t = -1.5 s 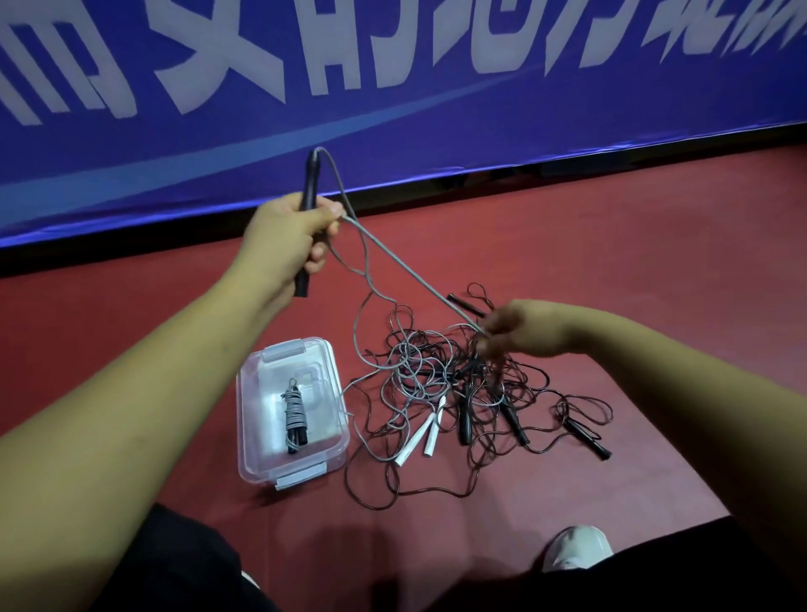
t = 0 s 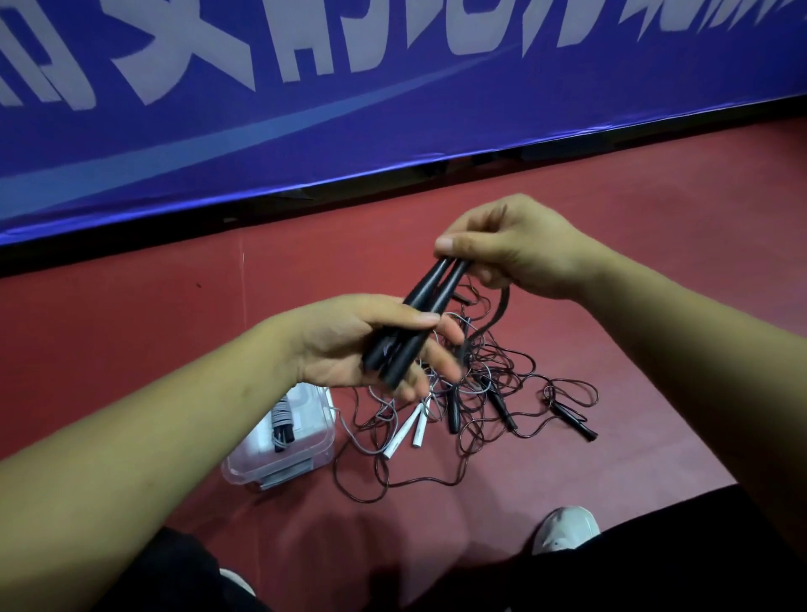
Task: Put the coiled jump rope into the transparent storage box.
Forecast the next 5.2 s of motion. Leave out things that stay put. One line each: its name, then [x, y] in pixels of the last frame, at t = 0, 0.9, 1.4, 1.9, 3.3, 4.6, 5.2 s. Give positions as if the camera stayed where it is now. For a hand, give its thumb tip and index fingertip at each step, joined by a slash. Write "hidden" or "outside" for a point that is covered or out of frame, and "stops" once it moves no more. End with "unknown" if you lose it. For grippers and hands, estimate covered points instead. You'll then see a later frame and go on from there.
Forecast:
gray jump rope with black handles: [414, 318] [430, 267] [334, 200] [294, 213] [255, 202] [417, 305] [369, 238]
left hand: [441, 328]/[459, 341] [438, 296]/[443, 308] [358, 207]/[358, 216] [313, 206]/[328, 215] [295, 214]/[279, 218] [403, 355]/[386, 340] [388, 265]/[396, 266]
right hand: [439, 245]/[443, 259] [478, 186]/[458, 213] [435, 258]/[423, 274] [404, 275]/[388, 293] [402, 300]/[397, 322] [481, 244]/[497, 261] [476, 268]/[471, 295]

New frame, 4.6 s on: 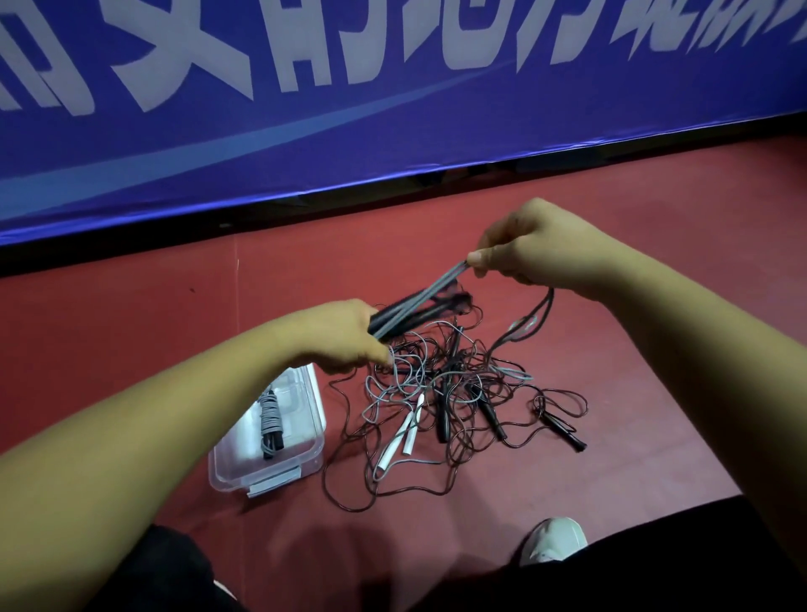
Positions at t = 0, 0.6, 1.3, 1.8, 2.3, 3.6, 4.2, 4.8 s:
gray jump rope with black handles: [403, 315] [358, 249] [380, 311] [427, 371] [412, 268] [351, 283] [412, 377] [308, 193]
left hand: [389, 364]/[373, 349] [375, 275]/[383, 277] [385, 343]/[372, 337] [424, 388]/[394, 388] [419, 302]/[435, 252] [356, 300]/[341, 299] [399, 390]/[387, 372] [323, 204]/[315, 195]
right hand: [467, 257]/[482, 274] [462, 280]/[457, 306] [416, 300]/[424, 318] [436, 286]/[450, 296] [446, 283]/[441, 309] [453, 280]/[454, 295] [458, 261]/[458, 269] [434, 290]/[446, 311]

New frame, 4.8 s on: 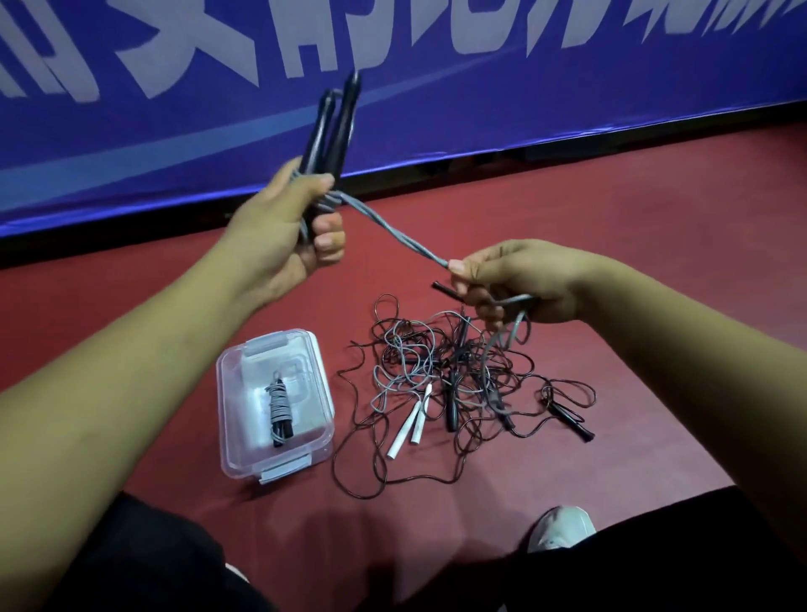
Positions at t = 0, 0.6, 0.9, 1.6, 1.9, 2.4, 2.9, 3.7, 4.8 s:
gray jump rope with black handles: [323, 177] [243, 199] [275, 238] [378, 358] [415, 377] [371, 216] [319, 230] [404, 334] [409, 268]
left hand: [337, 189]/[330, 180] [258, 209]/[246, 211] [284, 253]/[270, 255] [382, 392]/[377, 351] [411, 393]/[411, 380] [380, 241]/[371, 235] [329, 242]/[322, 234] [418, 372]/[409, 323] [399, 252]/[418, 255]
right hand: [449, 277]/[461, 298] [446, 286]/[449, 304] [453, 254]/[451, 275] [478, 208]/[471, 229] [514, 199]/[505, 216] [486, 276]/[474, 280] [429, 269]/[440, 299] [437, 242]/[446, 262] [452, 261]/[458, 271]

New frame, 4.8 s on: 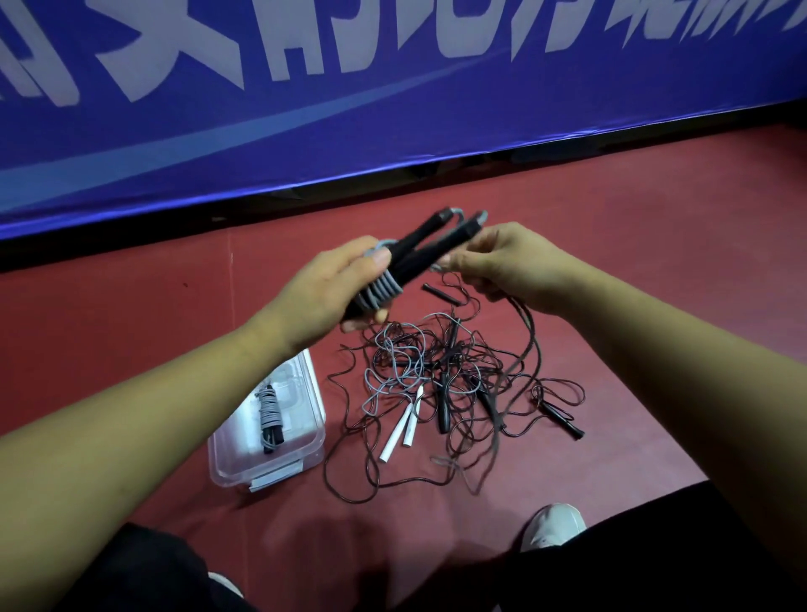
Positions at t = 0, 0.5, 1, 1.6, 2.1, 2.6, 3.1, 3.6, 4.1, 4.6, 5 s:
gray jump rope with black handles: [397, 271] [344, 229] [335, 229] [372, 274] [403, 324] [403, 282] [348, 240] [374, 290] [395, 324] [370, 259] [349, 249]
left hand: [387, 255]/[405, 258] [338, 208]/[343, 220] [335, 214]/[332, 223] [386, 295]/[374, 265] [420, 341]/[402, 326] [407, 288]/[419, 268] [357, 224]/[348, 233] [392, 314]/[366, 286] [429, 339]/[408, 337] [379, 240]/[403, 218] [373, 263]/[354, 250]
right hand: [440, 263]/[446, 273] [441, 275]/[433, 286] [433, 274]/[434, 269] [405, 288]/[426, 300] [425, 278]/[432, 264] [440, 296]/[435, 293] [424, 260]/[432, 289] [405, 280]/[412, 288] [399, 273]/[416, 279] [432, 260]/[429, 280] [422, 274]/[433, 295]

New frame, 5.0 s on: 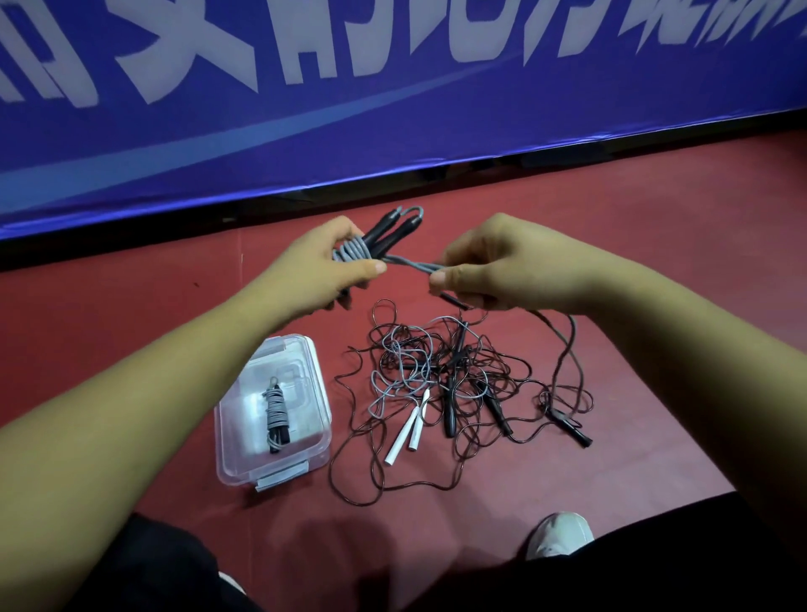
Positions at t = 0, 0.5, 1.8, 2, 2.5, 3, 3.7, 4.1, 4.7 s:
gray jump rope with black handles: [361, 252] [396, 320] [372, 269] [381, 298] [400, 306] [378, 304] [368, 329] [387, 349] [382, 316]
left hand: [384, 266]/[365, 254] [427, 338]/[397, 317] [388, 283]/[372, 266] [416, 325]/[375, 299] [428, 326]/[428, 316] [404, 267]/[419, 263] [418, 310]/[412, 309] [454, 300]/[434, 334] [409, 261]/[423, 292]
right hand: [434, 279]/[444, 299] [423, 262]/[439, 267] [420, 291]/[430, 307] [416, 300]/[432, 314] [431, 255]/[450, 261] [450, 283]/[447, 304] [444, 257]/[446, 263] [428, 252]/[440, 262] [440, 273]/[435, 300]

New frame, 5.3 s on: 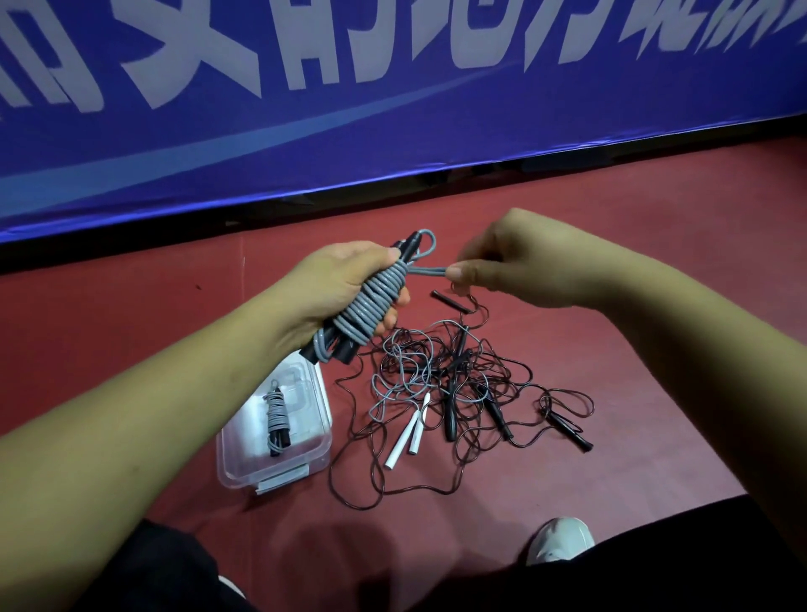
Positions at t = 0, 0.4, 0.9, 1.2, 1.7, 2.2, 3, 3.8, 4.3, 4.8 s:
gray jump rope with black handles: [369, 303] [393, 326] [391, 339] [381, 323] [373, 298] [381, 306] [379, 304] [381, 303] [375, 299] [373, 296]
left hand: [400, 254]/[403, 267] [425, 331]/[420, 331] [440, 320]/[415, 336] [412, 268]/[414, 270] [391, 229]/[393, 238] [403, 240]/[409, 238] [402, 237]/[405, 245] [399, 235]/[411, 248] stops
right hand: [444, 273]/[464, 298] [433, 303]/[436, 307] [426, 281]/[427, 301] [434, 260]/[427, 268] [440, 259]/[429, 241] [440, 239]/[437, 249] [428, 241]/[426, 243] [429, 233]/[414, 222] [424, 229]/[412, 223] [427, 221]/[417, 212]

